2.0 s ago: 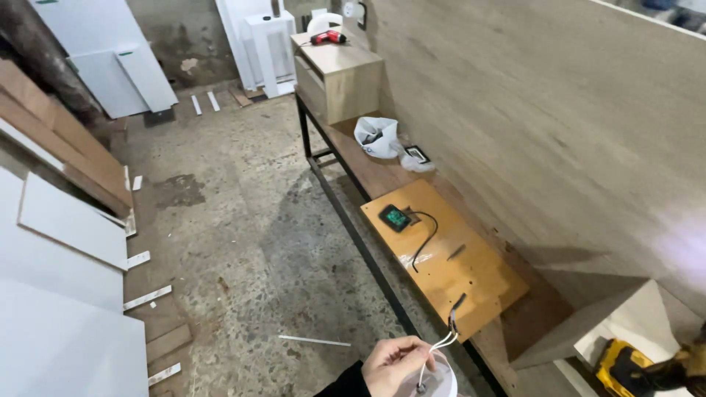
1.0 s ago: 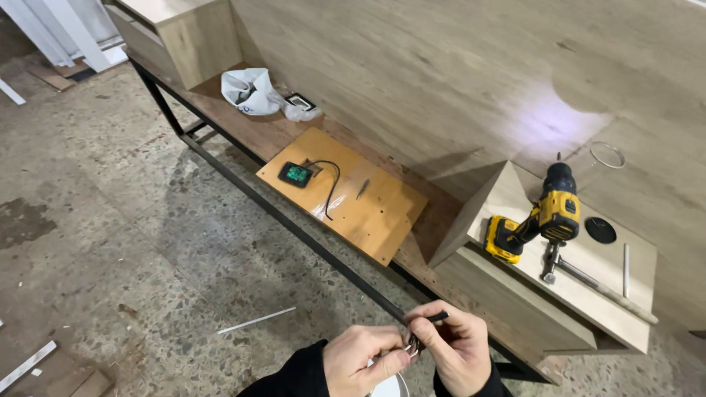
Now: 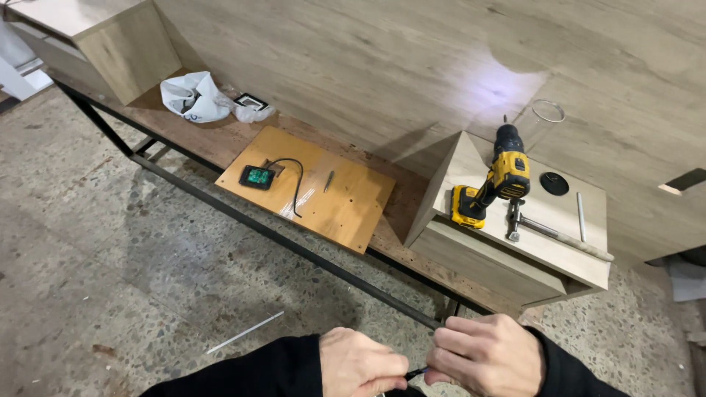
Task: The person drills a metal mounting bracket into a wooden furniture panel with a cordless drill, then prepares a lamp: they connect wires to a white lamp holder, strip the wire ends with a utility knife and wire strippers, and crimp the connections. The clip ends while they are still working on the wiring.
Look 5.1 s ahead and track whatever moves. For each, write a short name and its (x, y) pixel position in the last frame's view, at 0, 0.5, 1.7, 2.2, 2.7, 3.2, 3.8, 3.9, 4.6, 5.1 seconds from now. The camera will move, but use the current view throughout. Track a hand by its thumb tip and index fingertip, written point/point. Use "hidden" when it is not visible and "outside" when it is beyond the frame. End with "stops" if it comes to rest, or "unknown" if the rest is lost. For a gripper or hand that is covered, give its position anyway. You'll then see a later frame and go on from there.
white lamp holder: (369, 392) (371, 396) (331, 363) (344, 352) (363, 351) (374, 358) (400, 371) stops
short blue wire: hidden (429, 367) (399, 287) (405, 273) (430, 282) (444, 293) (463, 302) (463, 302) (470, 307) (446, 349)
short brown wire: hidden hidden hidden hidden (404, 274) (411, 292) (438, 315) (438, 315) (443, 314) (436, 330)
left hand: (402, 387)/(390, 374) (400, 390)/(388, 376) (374, 315)/(358, 314) (383, 305)/(366, 304) (391, 293)/(372, 301) (405, 309)/(389, 312) (423, 340)/(393, 340) (424, 341)/(394, 341) (431, 336)/(405, 339) (427, 352)/(401, 349)
right hand: (431, 382)/(442, 361) (444, 382)/(447, 360) (437, 168)/(433, 153) (423, 263)/(405, 265) (421, 287)/(415, 294) (425, 303)/(418, 298) (455, 308)/(443, 311) (459, 308)/(447, 314) (478, 303)/(466, 312) (488, 350)/(489, 373)

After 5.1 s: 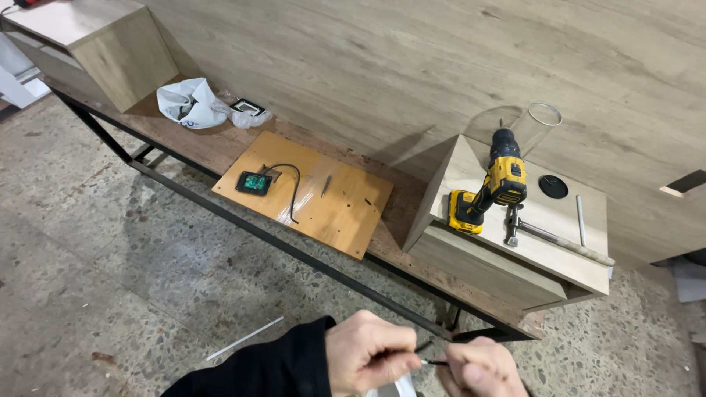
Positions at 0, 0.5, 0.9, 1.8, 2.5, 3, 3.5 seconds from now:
white lamp holder: (390, 389) (363, 389) (343, 388) (328, 377) (329, 378) (330, 379) (343, 367)
short brown wire: (426, 344) (415, 335) (407, 328) (398, 296) hidden hidden hidden
left hand: (417, 368)/(391, 364) (391, 392)/(363, 391) (380, 361)/(355, 358) (376, 327)/(358, 331) (373, 395)/(375, 394) (380, 342)/(365, 335) (387, 325)/(371, 322)

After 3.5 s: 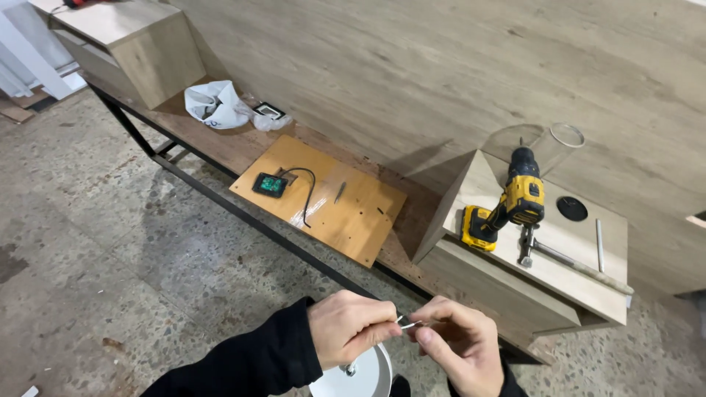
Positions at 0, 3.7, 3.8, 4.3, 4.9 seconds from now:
white lamp holder: (352, 373) outside (681, 172) (584, 139) (408, 104)
left hand: (399, 335)/(382, 331) outside outside (600, 128)/(593, 131) (408, 104)/(407, 106)

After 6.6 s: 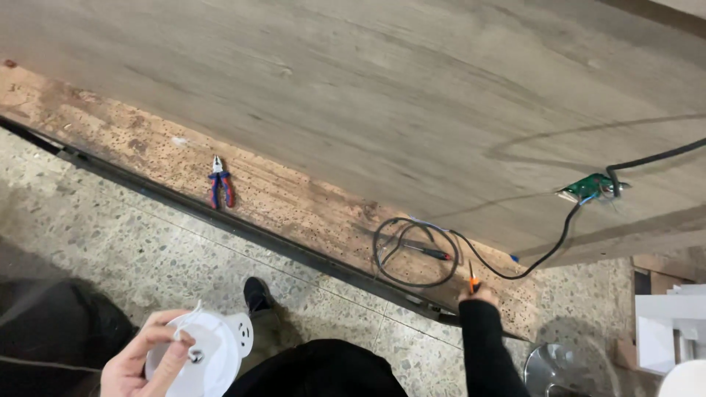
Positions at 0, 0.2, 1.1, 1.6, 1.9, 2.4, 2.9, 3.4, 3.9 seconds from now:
white lamp holder: (199, 355) (205, 350) (232, 360) (237, 377) (234, 389) (254, 374) (253, 341) (236, 343) (226, 346)
orange and black utility knife: (473, 283) (425, 275) (430, 281) (401, 307) (344, 352) (364, 360) (485, 301) (549, 271) (552, 279)
coiled black cable: (415, 253) (415, 253) (403, 243) (362, 259) (287, 283) (290, 314) (279, 295) (248, 299) (250, 297)
left hand: (186, 346)/(189, 343) (191, 342)/(195, 338) (224, 347)/(228, 345) (222, 361)/(228, 357) (215, 383)/(225, 378) (243, 371)/(254, 365) (230, 346)/(234, 344) (200, 354)/(205, 353) (192, 353)/(201, 353)
right hand: (458, 289)/(474, 292) (414, 278)/(424, 273) (420, 263)/(423, 247) (397, 288)/(388, 259) (327, 358)/(313, 327) (344, 366)/(321, 342) (465, 280)/(468, 274) (525, 259)/(544, 255) (534, 264)/(550, 262)

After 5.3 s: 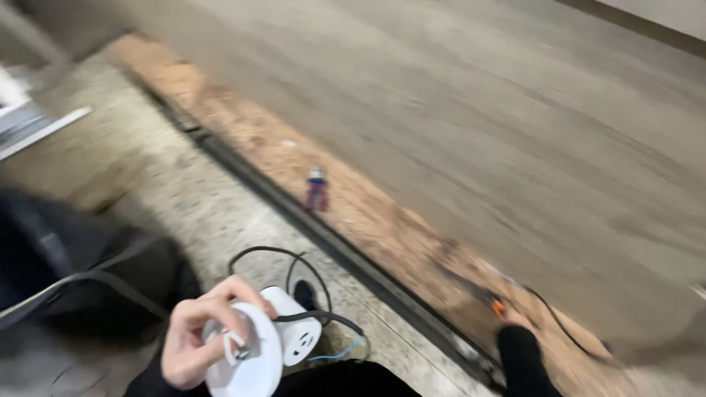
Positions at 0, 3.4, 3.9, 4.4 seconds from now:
white lamp holder: (252, 346) outside outside outside
coiled black cable: (282, 276) outside outside outside
left hand: (234, 342)/(243, 340) outside outside outside

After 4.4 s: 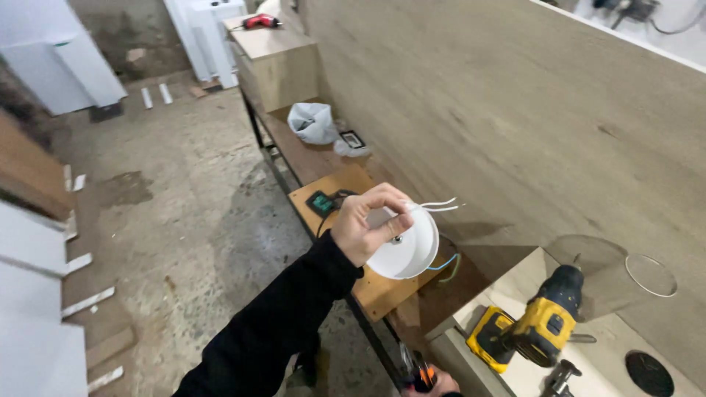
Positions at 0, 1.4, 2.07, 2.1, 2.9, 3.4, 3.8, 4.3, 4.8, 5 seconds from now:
white lamp holder: (399, 240) (394, 264) (390, 238) (390, 234) (397, 205) (377, 205) (368, 186) (377, 178) stops
orange and black utility knife: hidden (434, 302) (426, 288) (425, 286) (456, 231) (434, 213) (423, 202) (423, 203) (437, 191) (439, 187)
coiled black cable: (441, 256) (415, 219) (400, 191) stops
red and blue pliers: hidden (419, 265) (399, 233) (399, 233) (399, 233) (399, 233) (399, 233) (399, 233) hidden hidden
left hand: (411, 222)/(406, 220) (399, 256)/(398, 254) (396, 229)/(394, 230) (397, 225)/(395, 226) (408, 194)/(406, 195) (394, 190)/(392, 192) (382, 161)/(383, 179) (388, 149)/(389, 170) (392, 156)/(387, 176) (394, 162)/(387, 178)

